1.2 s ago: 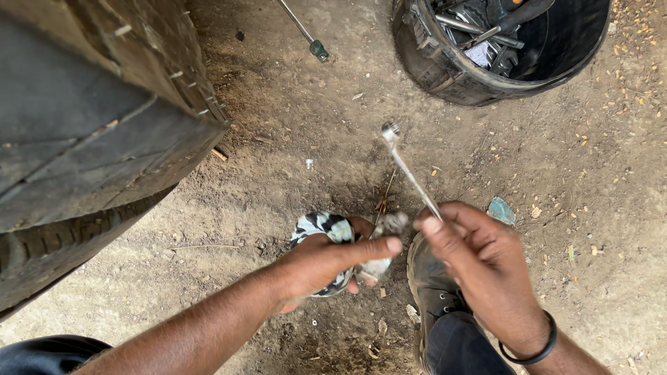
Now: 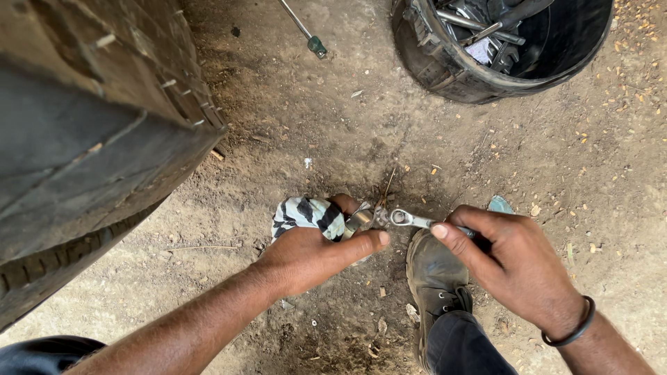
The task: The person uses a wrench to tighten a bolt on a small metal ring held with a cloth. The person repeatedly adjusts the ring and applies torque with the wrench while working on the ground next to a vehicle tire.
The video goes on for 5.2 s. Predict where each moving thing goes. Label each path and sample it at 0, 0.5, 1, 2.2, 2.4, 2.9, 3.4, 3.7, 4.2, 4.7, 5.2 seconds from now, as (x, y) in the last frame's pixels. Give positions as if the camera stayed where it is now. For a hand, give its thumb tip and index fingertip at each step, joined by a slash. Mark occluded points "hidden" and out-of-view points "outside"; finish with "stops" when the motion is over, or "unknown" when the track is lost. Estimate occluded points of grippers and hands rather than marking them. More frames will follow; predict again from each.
silver ring wrench: (450, 228) (415, 240) (404, 239) (456, 224) (442, 233) (431, 238) (424, 242) (426, 236) (423, 220) (426, 230) (420, 229)
metal ring clamp with bolt: (362, 222) (350, 225) (347, 222) (369, 233) (374, 239) (380, 240) (383, 243) (376, 244) (350, 206) (354, 201) (352, 195)
black and white patterned cloth: (307, 220) (291, 217) (288, 226) (299, 216) (302, 216) (309, 224) (312, 235) (304, 232) (275, 217) (281, 219) (284, 222)
left hand: (381, 240)/(355, 221) (338, 188)/(321, 253) (334, 193)/(331, 257) (362, 191)/(364, 216) (376, 204)/(369, 218) (389, 227)/(373, 212) (394, 236)/(382, 224) (382, 225)/(375, 225) (341, 192)/(338, 196) (354, 199)/(341, 190) (353, 195)/(345, 192)
right hand: (439, 232)/(447, 235) (410, 237)/(422, 271) (406, 236)/(411, 273) (443, 232)/(436, 241) (420, 247)/(415, 235) (408, 254)/(404, 229) (408, 251)/(418, 223) (404, 247)/(407, 213) (420, 231)/(402, 233) (417, 233)/(401, 228) (413, 233)/(397, 232)

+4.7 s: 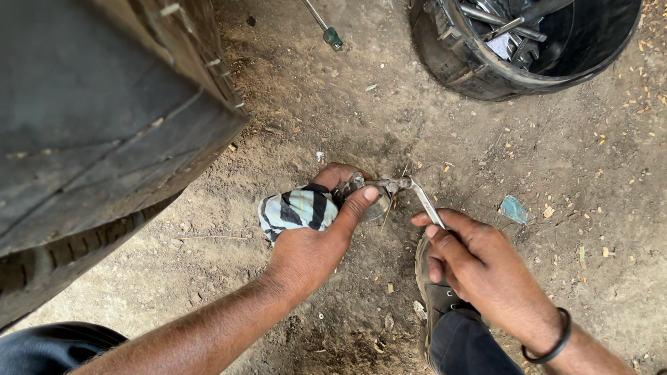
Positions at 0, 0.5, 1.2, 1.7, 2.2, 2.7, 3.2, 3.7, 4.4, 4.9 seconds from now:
silver ring wrench: (441, 227) (436, 227) (426, 218) (447, 227) (451, 229) (422, 222) (416, 233) (406, 256) (425, 231) (426, 217)
metal ring clamp with bolt: (371, 196) (369, 190) (378, 208) (388, 225) (387, 229) (368, 223) (359, 224) (355, 190) (364, 189) (364, 194)
black and white patterned cloth: (297, 211) (300, 215) (303, 215) (323, 233) (327, 233) (298, 212) (294, 219) (293, 221) (296, 215) (296, 223)
left hand: (372, 194)/(357, 184) (371, 190)/(361, 187) (356, 177)/(361, 194) (362, 180)/(385, 209) (371, 188)/(393, 218) (372, 192)/(357, 212) (380, 197)/(349, 209) (387, 196)/(349, 186) (364, 197)/(354, 178) (368, 205)/(355, 184)
right hand: (432, 230)/(415, 225) (429, 230)/(411, 229) (431, 225)/(407, 231) (449, 233)/(440, 224) (448, 239)/(446, 231) (433, 226)/(420, 249) (426, 231)/(409, 268) (424, 227)/(404, 271) (418, 228)/(404, 240) (419, 226)/(407, 234)

